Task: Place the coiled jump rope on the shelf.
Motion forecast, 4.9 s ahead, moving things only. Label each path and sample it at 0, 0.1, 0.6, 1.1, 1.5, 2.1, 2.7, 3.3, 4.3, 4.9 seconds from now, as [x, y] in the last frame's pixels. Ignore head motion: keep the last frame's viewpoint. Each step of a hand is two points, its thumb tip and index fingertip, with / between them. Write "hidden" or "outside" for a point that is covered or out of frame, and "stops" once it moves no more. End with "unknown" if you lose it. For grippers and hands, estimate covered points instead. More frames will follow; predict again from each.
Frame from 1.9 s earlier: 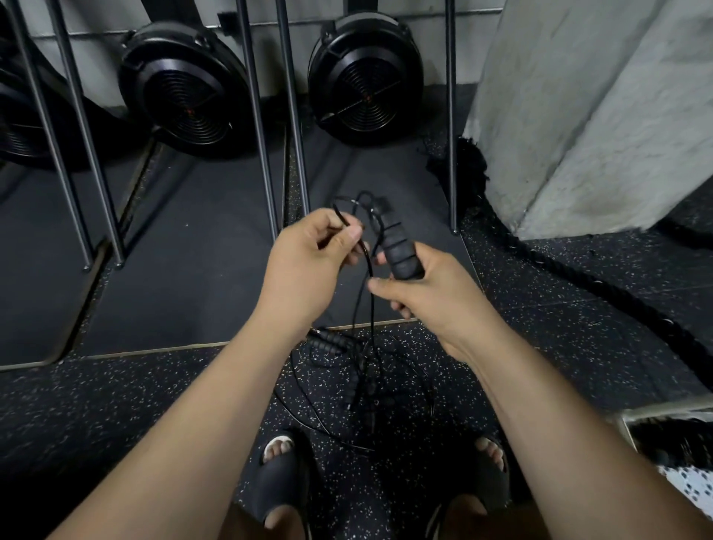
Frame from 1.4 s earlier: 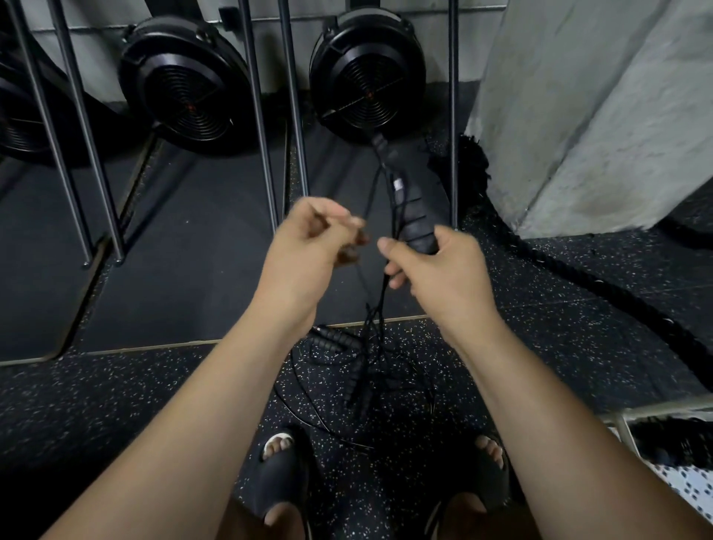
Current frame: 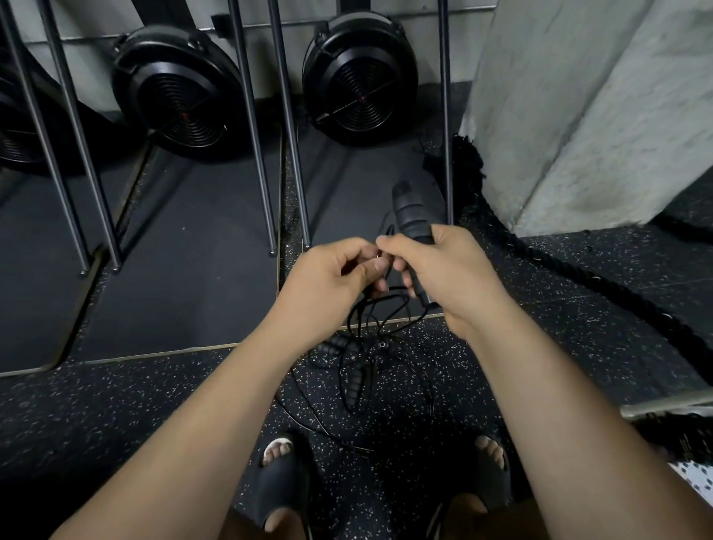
tangled black jump rope with foam handles: [382, 295] [382, 296] [393, 279] [391, 268] [385, 289] [394, 290] [387, 296] [387, 284] [408, 275] [390, 299]
left hand: [383, 261]/[387, 275] [385, 268]/[386, 278] [378, 292]/[382, 296] [380, 277]/[370, 296] [382, 285]/[374, 293] [371, 312]/[355, 333] [386, 294]/[368, 309] [369, 300]/[337, 322] [404, 318]/[405, 293] [394, 262]/[396, 266]
right hand: [381, 241]/[388, 254] [384, 249]/[391, 261] [440, 186]/[448, 191] [432, 187]/[437, 195] [397, 241]/[398, 245] [475, 163]/[481, 176] [400, 252]/[401, 255] [492, 147]/[499, 154] [448, 157]/[459, 164] [380, 239]/[390, 242]

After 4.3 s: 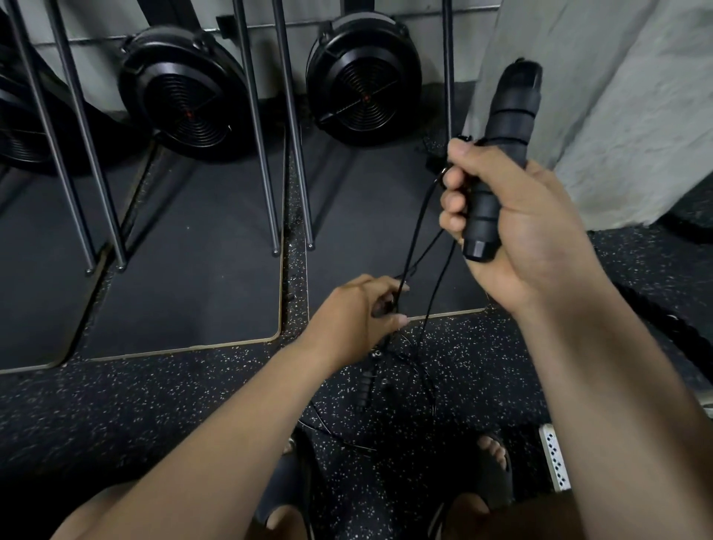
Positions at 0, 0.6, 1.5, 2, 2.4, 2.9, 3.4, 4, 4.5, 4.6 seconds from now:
tangled black jump rope with foam handles: [410, 273] [392, 297] [400, 272] [395, 270] [382, 277] [387, 284] [388, 277] [377, 291] [357, 285] [359, 289]
left hand: [406, 317]/[408, 292] [396, 260]/[398, 264] [354, 243]/[350, 271] [372, 260]/[371, 262] [355, 230]/[359, 237] [374, 256]/[372, 251] [384, 226]/[341, 241] [402, 295]/[387, 282] [352, 273]/[351, 272] [354, 278]/[346, 279]
right hand: [450, 155]/[461, 163] [382, 238]/[392, 240] [476, 181]/[483, 181] [462, 183]/[469, 182] [442, 194]/[447, 193] [405, 229]/[405, 231] [387, 240]/[389, 244] [375, 209]/[384, 222] [362, 266]/[370, 278] [389, 239]/[392, 254]

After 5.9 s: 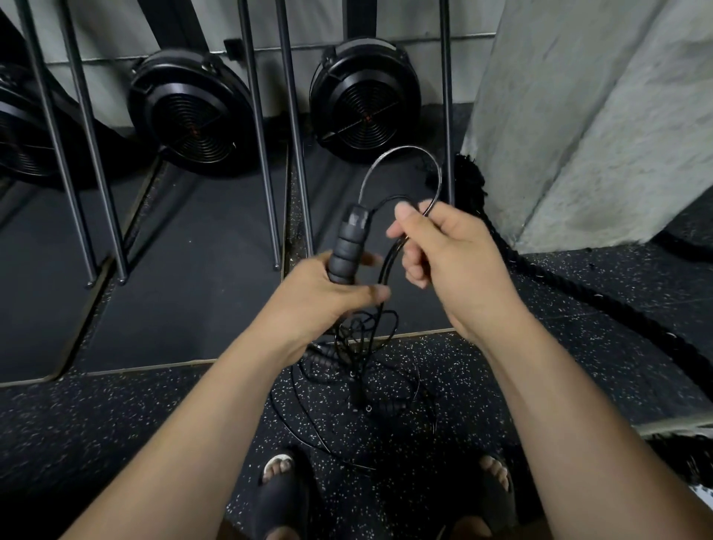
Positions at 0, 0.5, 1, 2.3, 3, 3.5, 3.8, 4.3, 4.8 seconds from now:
tangled black jump rope with foam handles: [365, 312] [357, 312] [377, 298] [374, 306] [365, 311] [364, 315] [368, 312] [393, 293] [394, 302]
left hand: [389, 292]/[375, 269] [380, 271]/[377, 272] [377, 291]/[378, 275] [376, 294]/[372, 282] [378, 282]/[369, 282] [357, 254]/[362, 244] [358, 264]/[363, 251] [398, 292]/[385, 285] [400, 289]/[381, 293]
right hand: [405, 209]/[395, 239] [366, 333]/[373, 302] [407, 215]/[397, 250] [395, 229]/[382, 251] [386, 291]/[411, 248] [368, 287]/[379, 306] [391, 259]/[393, 285] [436, 192]/[413, 214] [422, 198]/[406, 216]

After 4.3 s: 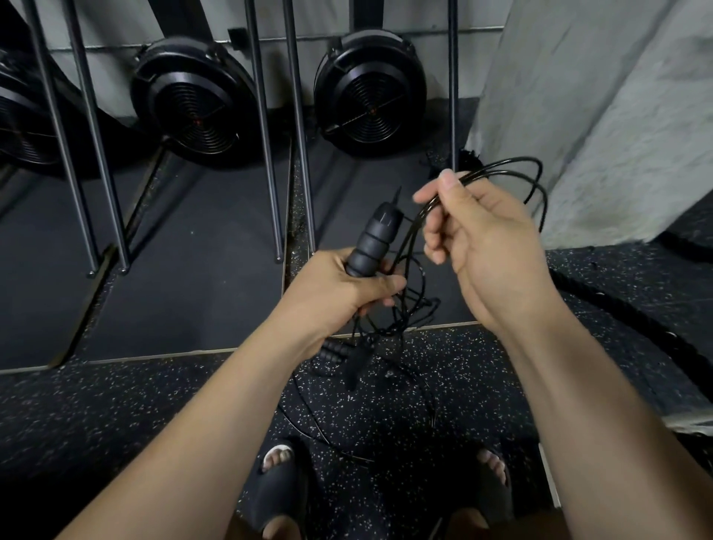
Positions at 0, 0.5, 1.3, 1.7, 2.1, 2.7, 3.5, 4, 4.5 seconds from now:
tangled black jump rope with foam handles: [399, 284] [400, 292] [349, 278] [319, 276] [332, 281] [344, 281] [323, 296] [328, 303] [307, 302]
left hand: [403, 283]/[390, 277] [405, 280]/[387, 284] [328, 225]/[319, 227] [307, 215]/[303, 216] [327, 217]/[318, 222] [341, 220]/[336, 224] [261, 222]/[255, 220] [294, 229]/[287, 229] [251, 217]/[241, 216]
right hand: [444, 182]/[421, 204] [430, 188]/[413, 206] [392, 279]/[391, 294] [383, 281]/[375, 293] [351, 290]/[365, 282] [356, 287]/[368, 303] [371, 320]/[384, 338] [349, 324]/[395, 355] [366, 335]/[368, 342]

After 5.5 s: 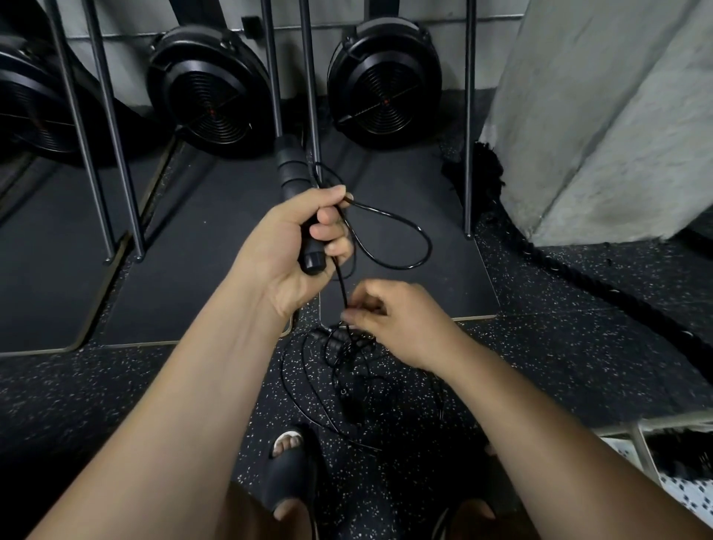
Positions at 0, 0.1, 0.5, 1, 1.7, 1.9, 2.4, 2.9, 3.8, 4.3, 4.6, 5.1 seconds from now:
tangled black jump rope with foam handles: [343, 292] [347, 291] [359, 292] [387, 288] [422, 290] [423, 290] [394, 282] [402, 286] [386, 243] [406, 270] [416, 279] [415, 291]
left hand: [347, 196]/[341, 204] [348, 195]/[345, 205] [321, 187]/[323, 195] [341, 180]/[358, 199] [425, 288]/[412, 280] [424, 283]/[408, 283] [401, 236]/[396, 240] [406, 276]/[403, 262] [316, 220]/[297, 221] [389, 238]/[380, 235] [422, 269]/[408, 263] [411, 296]/[397, 292]
right hand: [342, 317]/[348, 311] [342, 320]/[345, 316] [379, 267]/[384, 288] [408, 219]/[415, 244] [468, 165]/[454, 188] [481, 160]/[461, 177] [399, 285]/[409, 289] [417, 246]/[423, 262] [543, 188]/[533, 200] [452, 193]/[445, 208] [447, 188]/[441, 202] [460, 178]/[451, 192]

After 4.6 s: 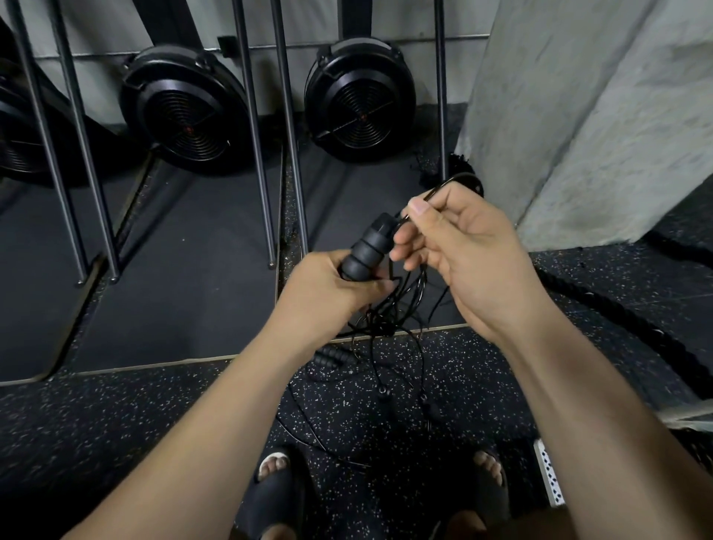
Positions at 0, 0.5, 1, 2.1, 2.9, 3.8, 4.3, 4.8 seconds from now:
tangled black jump rope with foam handles: [390, 295] [389, 307] [360, 301] [344, 292] [336, 280] [347, 295] [351, 293] [382, 267]
left hand: [396, 285]/[383, 278] [386, 312]/[372, 308] [355, 284]/[354, 271] [341, 277]/[334, 262] [334, 236]/[331, 228] [354, 260]/[342, 259] [353, 246]/[341, 237] [378, 276]/[361, 266]
right hand: [415, 206]/[410, 220] [426, 196]/[418, 209] [426, 279]/[414, 288] [371, 281]/[365, 281] [356, 316]/[344, 288] [373, 324]/[354, 291] [375, 301]/[351, 283] [395, 268]/[372, 246]

